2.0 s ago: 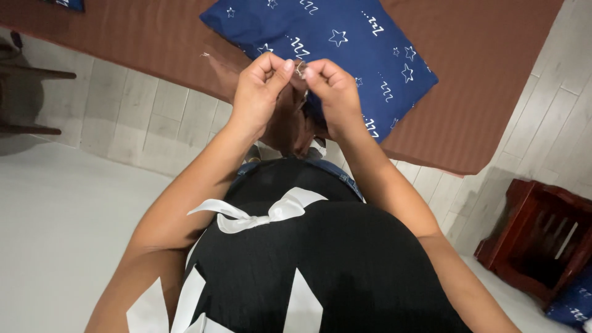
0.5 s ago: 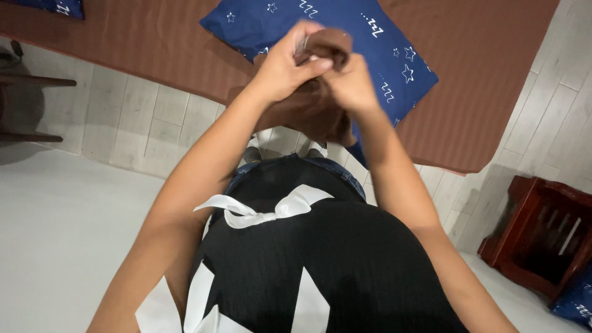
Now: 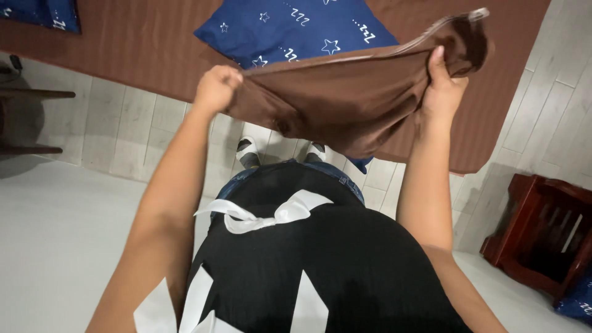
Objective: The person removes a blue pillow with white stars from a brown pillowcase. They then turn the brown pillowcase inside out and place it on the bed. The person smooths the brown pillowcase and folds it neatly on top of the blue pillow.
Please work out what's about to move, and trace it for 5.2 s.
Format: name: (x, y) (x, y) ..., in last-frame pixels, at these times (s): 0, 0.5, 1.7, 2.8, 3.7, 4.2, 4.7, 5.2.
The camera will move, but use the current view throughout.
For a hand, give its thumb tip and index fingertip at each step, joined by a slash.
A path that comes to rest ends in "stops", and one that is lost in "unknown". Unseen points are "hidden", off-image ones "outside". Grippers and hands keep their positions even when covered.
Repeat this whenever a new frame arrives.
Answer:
brown pillowcase: (347, 97) (319, 112) (312, 108) (314, 105) (322, 87) (321, 100) (330, 102) (330, 106)
left hand: (239, 78)/(237, 76) (308, 84)/(301, 65) (286, 69)/(283, 65) (286, 50)/(294, 52) (287, 83)/(294, 64) (299, 91)/(302, 80) (310, 86)/(313, 80) (318, 89)/(319, 89)
right hand: (438, 49)/(444, 38) (305, 78)/(308, 78) (314, 82)/(316, 75) (312, 66)/(310, 68) (303, 86)/(314, 78) (319, 79)/(321, 82) (323, 77)/(325, 85) (328, 75)/(329, 83)

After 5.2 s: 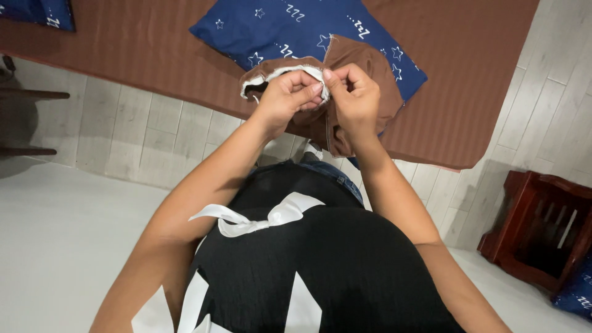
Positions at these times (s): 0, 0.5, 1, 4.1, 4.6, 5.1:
brown pillowcase: (328, 104) (342, 94) (362, 87) (359, 51) (309, 75) (333, 74)
blue pillow with white stars: (313, 46) (313, 46) (313, 46) (313, 46) (313, 46) (354, 14)
left hand: (316, 86)/(317, 86) (293, 81)/(294, 84) (233, 86)/(230, 88) (313, 0)/(314, 5) (221, 58)/(223, 59) (269, 1)/outside
right hand: (326, 72)/(327, 81) (405, 37)/(399, 51) (496, 32)/(477, 51) (426, 82)/(416, 70) (344, 173)/(340, 172) (397, 120)/(398, 132)

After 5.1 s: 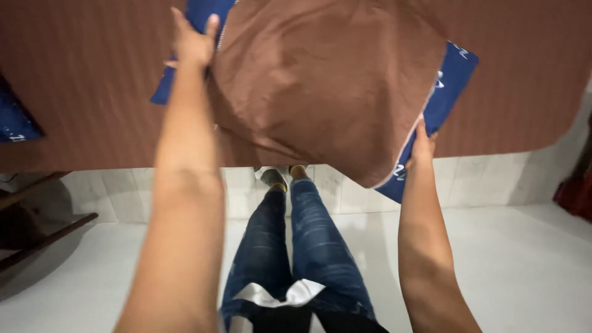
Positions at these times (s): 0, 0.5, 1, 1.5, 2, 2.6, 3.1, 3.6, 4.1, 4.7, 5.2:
brown pillowcase: (324, 83) (246, 69) (155, 70) (150, 68) (145, 98) (121, 81) (121, 79) (162, 76) (148, 77) (139, 81) (139, 81)
blue pillow with white stars: (319, 79) (218, 67) (121, 66) (93, 71) stops
left hand: (218, 21)/(176, 11) (84, 79)/(91, 87) (53, 88)/(24, 85) (26, 19)/(35, 21) (57, 152)/(50, 137) outside outside outside (31, 19)/(30, 12) unknown
right hand: (419, 116)/(424, 121) (373, 95)/(366, 85) (266, 36)/(279, 27) outside (234, 117)/(237, 116) outside outside outside outside (135, 38)/(130, 1) (198, 11)/outside

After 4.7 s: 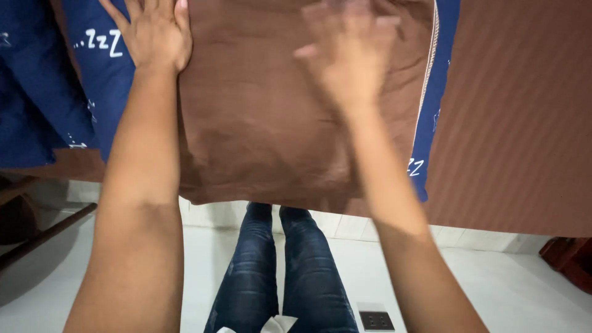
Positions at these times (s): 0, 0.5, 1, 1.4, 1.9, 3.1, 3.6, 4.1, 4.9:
right hand: (307, 52)/(323, 10) (380, 37)/(396, 5) (384, 30)/(400, 1) (217, 127)/(217, 95) (373, 94)/(397, 70) (380, 96)/(403, 72) (380, 98)/(399, 74) (383, 96)/(402, 72) (388, 95)/(409, 70)

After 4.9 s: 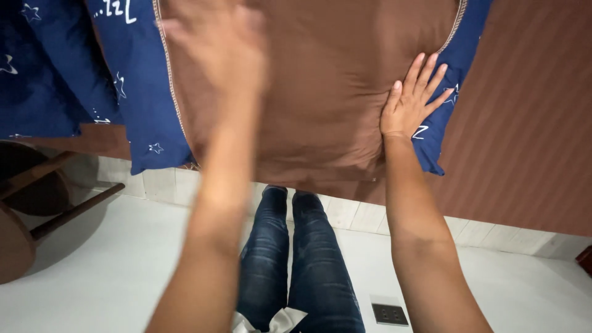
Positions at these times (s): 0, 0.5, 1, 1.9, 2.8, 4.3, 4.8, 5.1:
brown pillowcase: (296, 74) (296, 74) (296, 74) (312, 73) (301, 82) hidden (297, 56) (295, 69)
left hand: (260, 19)/outside (330, 11)/(316, 12) unknown
right hand: (398, 80)/(422, 54) (400, 86)/(423, 59) (402, 84)/(427, 60) (414, 121)/(451, 110) (471, 31)/(466, 44) unknown

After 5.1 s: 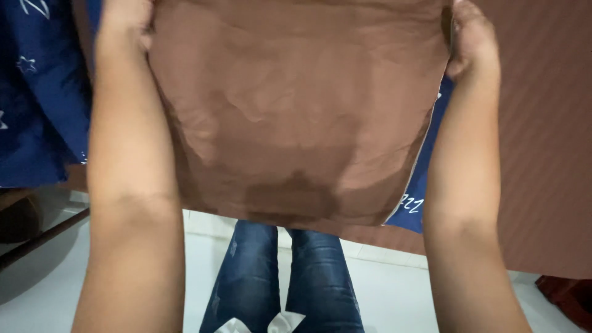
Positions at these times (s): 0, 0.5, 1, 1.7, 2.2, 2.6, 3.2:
left hand: outside (434, 124)/(440, 87) (181, 52)/(156, 18) (236, 40)/(208, 5) (376, 72)/(381, 43) (213, 25)/(193, 16) (233, 109)/(216, 77)
right hand: (456, 1)/outside (438, 90)/(435, 105) (350, 76)/(387, 59) (397, 76)/(418, 51) (404, 82)/(421, 56) (403, 77)/(419, 51) (410, 75)/(428, 48)

